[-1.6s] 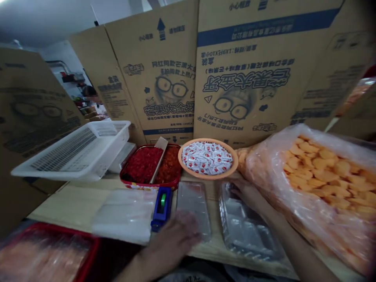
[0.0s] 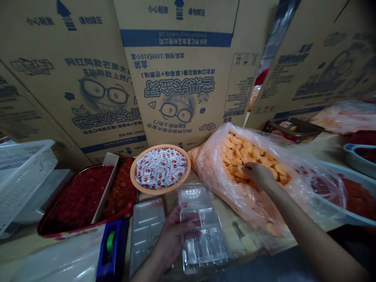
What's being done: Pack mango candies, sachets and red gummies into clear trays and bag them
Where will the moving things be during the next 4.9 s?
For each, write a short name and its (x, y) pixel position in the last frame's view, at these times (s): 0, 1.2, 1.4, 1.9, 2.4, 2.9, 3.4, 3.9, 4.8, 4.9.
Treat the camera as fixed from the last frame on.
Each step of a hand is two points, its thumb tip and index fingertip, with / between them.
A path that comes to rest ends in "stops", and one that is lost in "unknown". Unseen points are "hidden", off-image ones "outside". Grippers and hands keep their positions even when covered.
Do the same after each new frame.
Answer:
clear compartment tray: (199, 223) (199, 222) (197, 221) (194, 216) (172, 219) (159, 224) (145, 222) (127, 215) (122, 215) (122, 215)
orange mango candy: hidden (193, 196) (192, 197) (187, 194) (163, 196) (155, 203) (142, 202) (119, 198) (111, 197) (111, 198)
orange mango candy: hidden hidden hidden (226, 160) (176, 190) (164, 197) (152, 198) (129, 193) (121, 192) (121, 191)
left hand: (195, 221)/(188, 205) (193, 224)/(188, 202) (192, 224)/(186, 202) (191, 222)/(184, 201) (172, 219)/(165, 202) (160, 230)/(157, 207) (139, 229)/(142, 208) (120, 229)/(121, 203) (112, 230)/(114, 199) (111, 231)/(113, 200)
right hand: (242, 167)/(242, 170) (223, 164)/(222, 164) (226, 166)/(223, 165) (225, 163)/(228, 164) (180, 194)/(184, 195) (169, 188)/(169, 189) (161, 176)/(160, 178) (160, 172)/(162, 173) unknown

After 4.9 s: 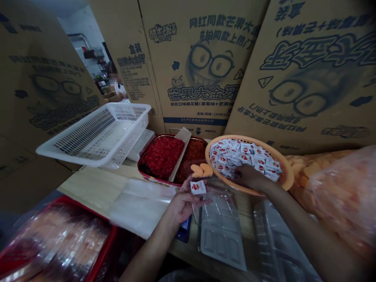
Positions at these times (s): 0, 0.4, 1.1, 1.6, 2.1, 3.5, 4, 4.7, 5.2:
clear compartment tray: (208, 192) (205, 191) (200, 188) (194, 192) (172, 192) (157, 186) (158, 184) stops
orange mango candy: (197, 171) (194, 169) (192, 168) (182, 172) (162, 174) (147, 173) (148, 171) stops
orange mango candy: (207, 169) (204, 169) (203, 167) (192, 169) (171, 170) (155, 170) stops
white and red sachet: (198, 187) (195, 186) (193, 184) (185, 188) (163, 188) (148, 187) (151, 184) stops
white and red sachet: hidden hidden hidden (205, 185) (179, 184) (163, 181) (164, 178) stops
orange-red gummy: hidden hidden hidden hidden hidden hidden (169, 191) (162, 192) (161, 192)
left hand: (199, 201)/(196, 173) (196, 200)/(192, 171) (190, 194)/(188, 171) (186, 201)/(184, 175) (163, 203)/(163, 176) (147, 199)/(147, 176) (151, 195)/(150, 174) stops
right hand: (232, 176)/(236, 175) (236, 178)/(236, 177) (245, 169)/(245, 165) (209, 178)/(209, 178) (189, 167)/(189, 169) (187, 182)/(185, 183) (172, 188)/(171, 188) (189, 178)/(188, 176) (192, 180)/(188, 176)

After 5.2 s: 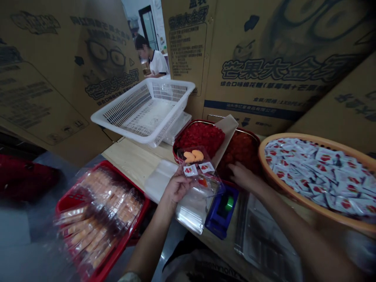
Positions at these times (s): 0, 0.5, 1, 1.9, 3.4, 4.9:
clear plastic tray lid: (270, 237) (270, 237) (270, 237) (270, 237) (270, 237) (278, 233)
right hand: (232, 176)/(226, 170) (233, 165)/(236, 164) (197, 190)/(195, 187) (228, 176)/(226, 175) (257, 187)/(256, 182) (274, 193)/(264, 197)

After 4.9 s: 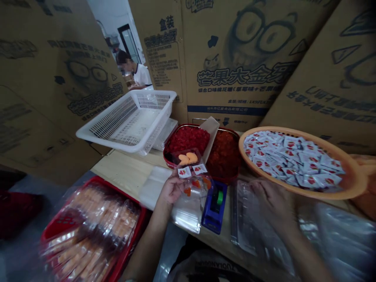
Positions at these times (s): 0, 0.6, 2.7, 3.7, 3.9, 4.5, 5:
clear compartment tray: (193, 173) (188, 180) (251, 180) (276, 147) (287, 126) (273, 132) (264, 135)
orange mango candy: (183, 160) hidden (249, 156) (283, 123) (303, 99) (297, 107) (282, 109)
orange mango candy: (192, 157) hidden (264, 161) (301, 131) (322, 109) (317, 117) (302, 118)
white and red sachet: (184, 172) (185, 175) (238, 168) (265, 132) (278, 107) (262, 118) (252, 123)
white and red sachet: (200, 169) hidden (263, 181) (291, 151) (304, 131) (286, 137) (277, 140)
orange-red gummy: (196, 183) (189, 186) (245, 191) (264, 156) (273, 134) (253, 142) (248, 149)
orange-red gummy: (187, 191) (189, 195) (227, 189) (244, 149) (250, 123) (234, 134) (230, 141)
orange-red gummy: (207, 183) (198, 186) (262, 208) (280, 172) (285, 154) (262, 159) (259, 162)
clear plastic tray lid: (261, 215) (191, 179) (250, 178) (275, 145) (287, 124) (272, 130) (263, 133)
clear plastic bag: (169, 197) (169, 197) (189, 195) (207, 151) (223, 170) (215, 186) (213, 190)
left hand: (184, 181)/(183, 163) (185, 176)/(185, 166) (187, 171)/(186, 169) (198, 149)/(190, 151) (210, 170)/(196, 167) (215, 169)/(203, 170) (210, 161)/(199, 165)
right hand: (252, 180)/(246, 186) (174, 152)/(177, 153) (263, 175)/(257, 163) (293, 146)/(293, 132) (307, 125)/(314, 110) (292, 132)/(298, 120) (284, 134)/(285, 124)

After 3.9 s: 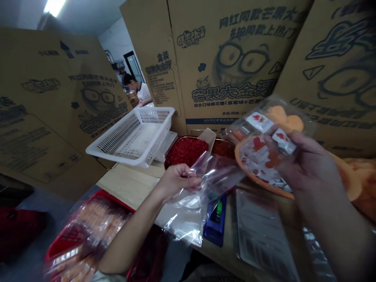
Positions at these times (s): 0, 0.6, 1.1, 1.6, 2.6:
clear compartment tray: (269, 137) (257, 143) (250, 146) (241, 152) hidden
orange mango candy: (277, 114) (273, 122) (262, 123) (245, 127) hidden
orange mango candy: (294, 123) (290, 130) (279, 130) (263, 132) hidden
white and red sachet: (259, 121) (247, 131) (239, 136) (229, 142) hidden
white and red sachet: (284, 141) (269, 147) (262, 150) (253, 154) hidden
orange-red gummy: (258, 144) (242, 152) (238, 158) (231, 163) hidden
orange-red gummy: (239, 136) (225, 146) (222, 152) (214, 164) hidden
orange-red gummy: (271, 162) (251, 167) (250, 170) (247, 177) hidden
clear plastic tray lid: (269, 136) (257, 141) (250, 144) (241, 150) hidden
clear plastic bag: (211, 179) (206, 193) (205, 197) (210, 203) (222, 214)
left hand: (203, 179)/(192, 177) (207, 178)/(199, 180) (203, 171)/(196, 175) (208, 177)/(206, 179) (209, 176)/(214, 167)
right hand: (286, 136)/(287, 124) (273, 142)/(276, 133) (267, 145)/(267, 136) (254, 146)/(253, 139) unknown

